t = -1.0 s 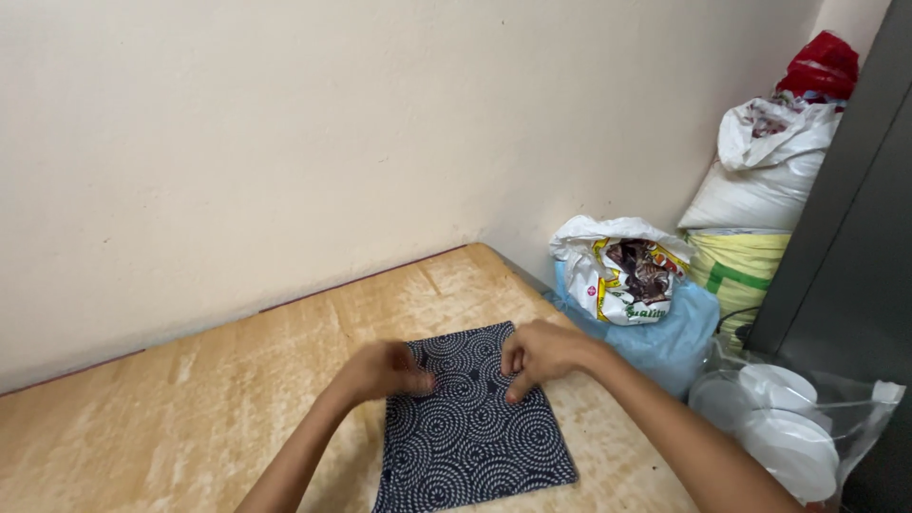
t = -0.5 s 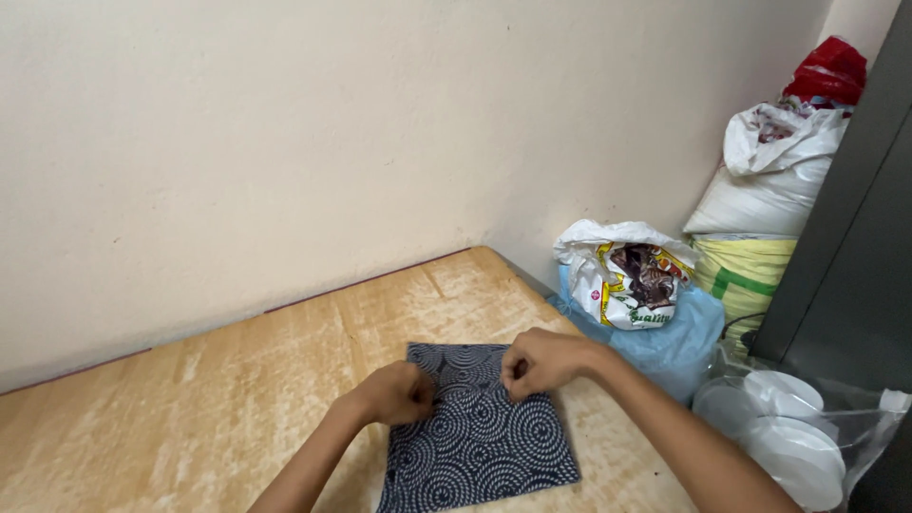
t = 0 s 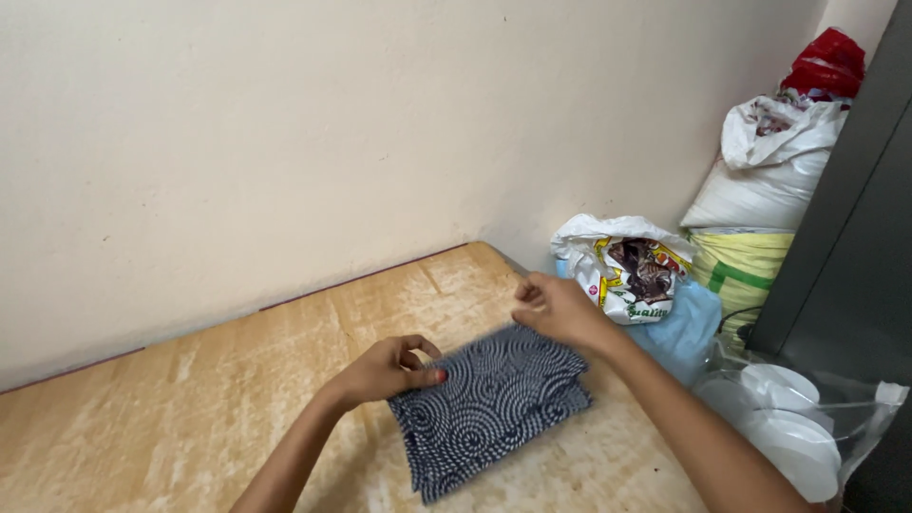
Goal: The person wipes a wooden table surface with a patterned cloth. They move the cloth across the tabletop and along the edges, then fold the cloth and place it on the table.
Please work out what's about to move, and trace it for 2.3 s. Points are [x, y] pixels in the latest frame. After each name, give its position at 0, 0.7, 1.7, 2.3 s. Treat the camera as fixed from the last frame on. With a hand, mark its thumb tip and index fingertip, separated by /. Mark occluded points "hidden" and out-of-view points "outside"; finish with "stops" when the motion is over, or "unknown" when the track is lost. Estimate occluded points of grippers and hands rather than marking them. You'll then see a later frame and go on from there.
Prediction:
navy cloth with white dotted circles: [489, 406] [468, 411] [473, 399] [480, 395]
left hand: [438, 385]/[425, 361] [486, 393]/[448, 352] [476, 390]/[451, 349] [479, 388]/[461, 357]
right hand: [510, 321]/[513, 305] [458, 419]/[441, 376] [463, 415]/[449, 364] [467, 415]/[459, 384]

